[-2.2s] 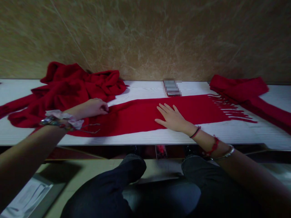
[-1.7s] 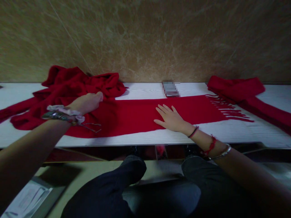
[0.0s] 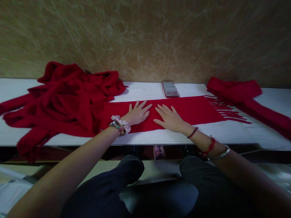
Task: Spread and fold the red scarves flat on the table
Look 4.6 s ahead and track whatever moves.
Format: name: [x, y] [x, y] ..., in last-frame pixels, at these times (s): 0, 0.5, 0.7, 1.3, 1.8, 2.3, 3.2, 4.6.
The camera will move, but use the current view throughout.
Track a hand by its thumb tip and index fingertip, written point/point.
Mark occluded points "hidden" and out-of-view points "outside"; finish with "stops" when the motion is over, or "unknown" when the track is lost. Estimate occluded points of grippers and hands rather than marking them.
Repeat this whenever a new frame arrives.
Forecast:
left hand: [148, 111]/[150, 104] [135, 107]/[135, 100] [145, 110]/[145, 103] [145, 111]/[145, 104] [145, 110]/[146, 103] [148, 109]/[147, 103] [160, 109]/[158, 102] [125, 109]/[124, 103]
right hand: [153, 120]/[155, 109] [153, 120]/[155, 109] [154, 121]/[155, 109] [146, 125]/[150, 110] [153, 114]/[155, 103] [195, 108]/[196, 102] [187, 103]/[187, 97] [167, 116]/[167, 106]

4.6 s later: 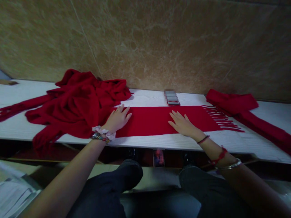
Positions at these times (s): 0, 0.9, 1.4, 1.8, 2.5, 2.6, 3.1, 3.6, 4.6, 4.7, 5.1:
red fringed scarf: [139, 121] [139, 121] [139, 121] [139, 121] [155, 121] [156, 120] [159, 119] [161, 119] [179, 107] [167, 109] [173, 108]
right hand: [168, 122]/[168, 113] [202, 116]/[203, 111] [163, 125]/[160, 117] [204, 118]/[202, 113] [187, 130]/[177, 128] [186, 130]/[177, 128] [178, 129]/[176, 130] [177, 128]/[175, 129] [222, 118]/[213, 114] [221, 119]/[212, 116] [212, 126]/[204, 123]

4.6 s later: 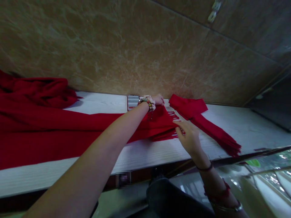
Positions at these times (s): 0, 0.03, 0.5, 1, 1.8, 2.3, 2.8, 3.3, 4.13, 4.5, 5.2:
red fringed scarf: [100, 128] [101, 128] [109, 125] [103, 128] [98, 126] [100, 124] [101, 125] [101, 126] [97, 128] [100, 128] [100, 128]
right hand: [177, 127]/[170, 123] [178, 128]/[171, 124] [171, 135]/[165, 132] [173, 136]/[166, 133] [175, 137]/[164, 133] [175, 137]/[165, 134] [173, 138]/[164, 136] [173, 137]/[163, 135] [165, 115]/[161, 114] [149, 111]/[148, 111] [150, 110]/[149, 111]

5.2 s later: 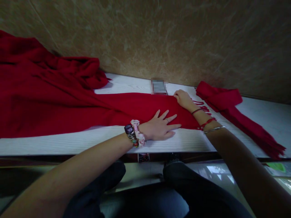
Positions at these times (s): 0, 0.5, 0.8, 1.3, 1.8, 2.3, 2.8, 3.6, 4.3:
right hand: [174, 96]/[172, 97] [177, 108]/[172, 102] [182, 106]/[179, 100] [195, 112]/[190, 105] [198, 114]/[192, 107] [189, 110]/[183, 103] [194, 113]/[188, 107] [180, 105]/[180, 99] [175, 110]/[168, 104]

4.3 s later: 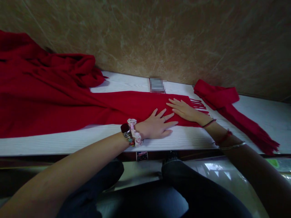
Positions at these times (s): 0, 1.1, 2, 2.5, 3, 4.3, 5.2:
right hand: [173, 109]/[166, 103] [180, 108]/[176, 101] [181, 112]/[178, 106] [155, 124]/[147, 115] [158, 124]/[151, 119] [158, 125]/[151, 123] [146, 129]/[139, 123]

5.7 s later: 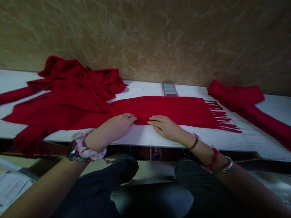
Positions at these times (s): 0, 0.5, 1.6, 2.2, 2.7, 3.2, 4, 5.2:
left hand: [131, 122]/[136, 120] [140, 115]/[142, 112] [140, 99]/[141, 93] [141, 102]/[142, 102] [141, 103]/[141, 104] [139, 95]/[140, 95] [151, 103]/[155, 99] [154, 108]/[153, 100]
right hand: [153, 127]/[146, 124] [154, 126]/[147, 123] [154, 127]/[148, 124] [154, 127]/[148, 124] [154, 126]/[147, 124] [153, 127]/[147, 124] [154, 127]/[147, 125] [168, 109]/[168, 101]

